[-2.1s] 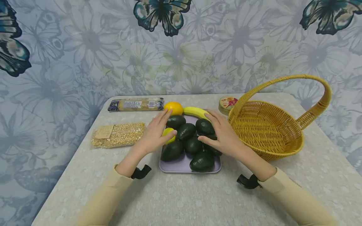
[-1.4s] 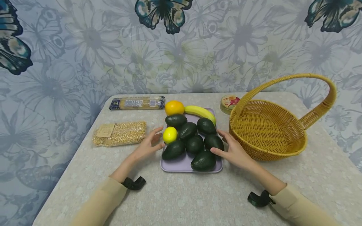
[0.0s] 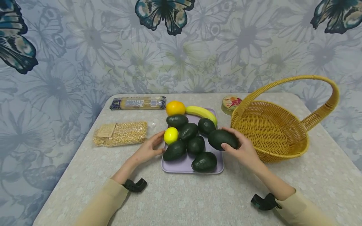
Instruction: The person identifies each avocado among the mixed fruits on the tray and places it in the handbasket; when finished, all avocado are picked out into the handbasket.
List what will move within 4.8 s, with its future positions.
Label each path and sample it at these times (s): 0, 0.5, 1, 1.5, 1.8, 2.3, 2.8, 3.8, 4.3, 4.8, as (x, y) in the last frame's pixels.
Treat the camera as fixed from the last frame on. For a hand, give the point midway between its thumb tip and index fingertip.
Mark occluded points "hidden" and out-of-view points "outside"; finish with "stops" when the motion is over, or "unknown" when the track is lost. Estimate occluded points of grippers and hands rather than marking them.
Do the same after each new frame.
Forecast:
dark green avocado: (223, 140) (264, 131) (255, 138) (257, 144) stops
dark green avocado: (204, 162) (204, 162) (204, 162) (204, 162) (204, 162) (204, 162) (204, 162) (206, 162) (253, 132) (274, 129)
right hand: (218, 136) (257, 126) (246, 134) (249, 142) (252, 138) (233, 143) (202, 158) (204, 160) (251, 132) (270, 128)

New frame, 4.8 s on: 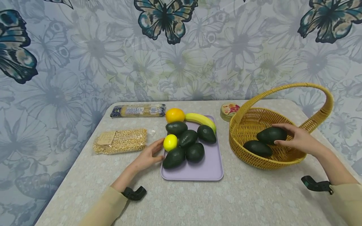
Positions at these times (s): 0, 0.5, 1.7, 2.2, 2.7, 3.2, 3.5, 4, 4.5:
dark green avocado: (272, 135) (270, 143) (266, 135) stops
dark green avocado: (206, 134) (206, 134) (206, 134) (206, 133) (205, 131) (230, 136) (271, 137) (285, 148) (281, 152)
right hand: (268, 134) (265, 141) (201, 126) (199, 131) (198, 128) (224, 134) (263, 134) (276, 144) (270, 149)

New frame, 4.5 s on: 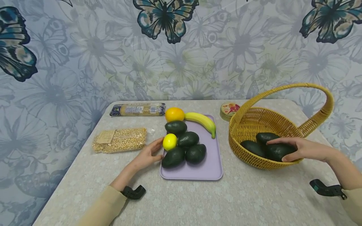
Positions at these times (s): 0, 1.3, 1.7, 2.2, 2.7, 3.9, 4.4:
dark green avocado: (281, 152) hidden (259, 147) stops
dark green avocado: (196, 154) (196, 154) (196, 154) (196, 153) (198, 159) (289, 146) (283, 152)
right hand: (270, 149) (238, 143) (191, 147) (190, 151) (190, 159) (278, 145) (273, 152)

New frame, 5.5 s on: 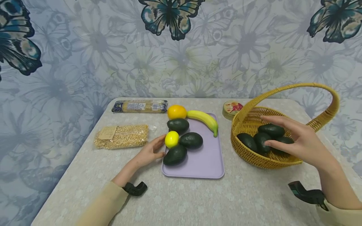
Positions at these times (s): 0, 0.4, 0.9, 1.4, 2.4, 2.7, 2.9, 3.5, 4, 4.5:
dark green avocado: (191, 141) (191, 141) (191, 141) (190, 140) (218, 136) (259, 136) (279, 139) (283, 150) (278, 152) (277, 153)
right hand: (259, 132) (200, 135) (188, 135) (186, 138) (215, 134) (255, 134) (272, 136) (275, 146) (269, 150) (269, 150)

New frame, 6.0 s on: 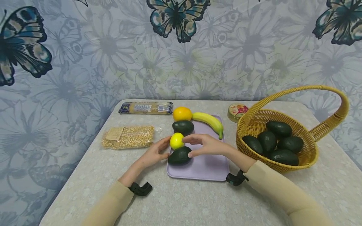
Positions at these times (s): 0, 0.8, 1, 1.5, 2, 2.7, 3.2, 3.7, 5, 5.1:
dark green avocado: (180, 156) (179, 160) (181, 163) (197, 157) (255, 135) (276, 150) (269, 150) stops
right hand: (181, 148) (178, 157) (178, 161) (196, 152) (256, 134) (276, 146) (266, 149) (273, 141) (181, 120) (180, 122)

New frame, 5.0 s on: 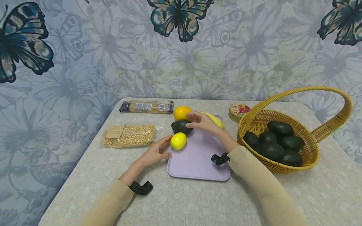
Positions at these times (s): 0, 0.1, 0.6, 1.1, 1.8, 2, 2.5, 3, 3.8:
dark green avocado: (182, 127) (182, 127) (181, 129) (181, 130) (184, 113) (192, 110) (238, 123) (278, 134) (283, 138)
right hand: (182, 120) (181, 121) (180, 126) (178, 128) (183, 111) (192, 107) (238, 120) (277, 132) (282, 136)

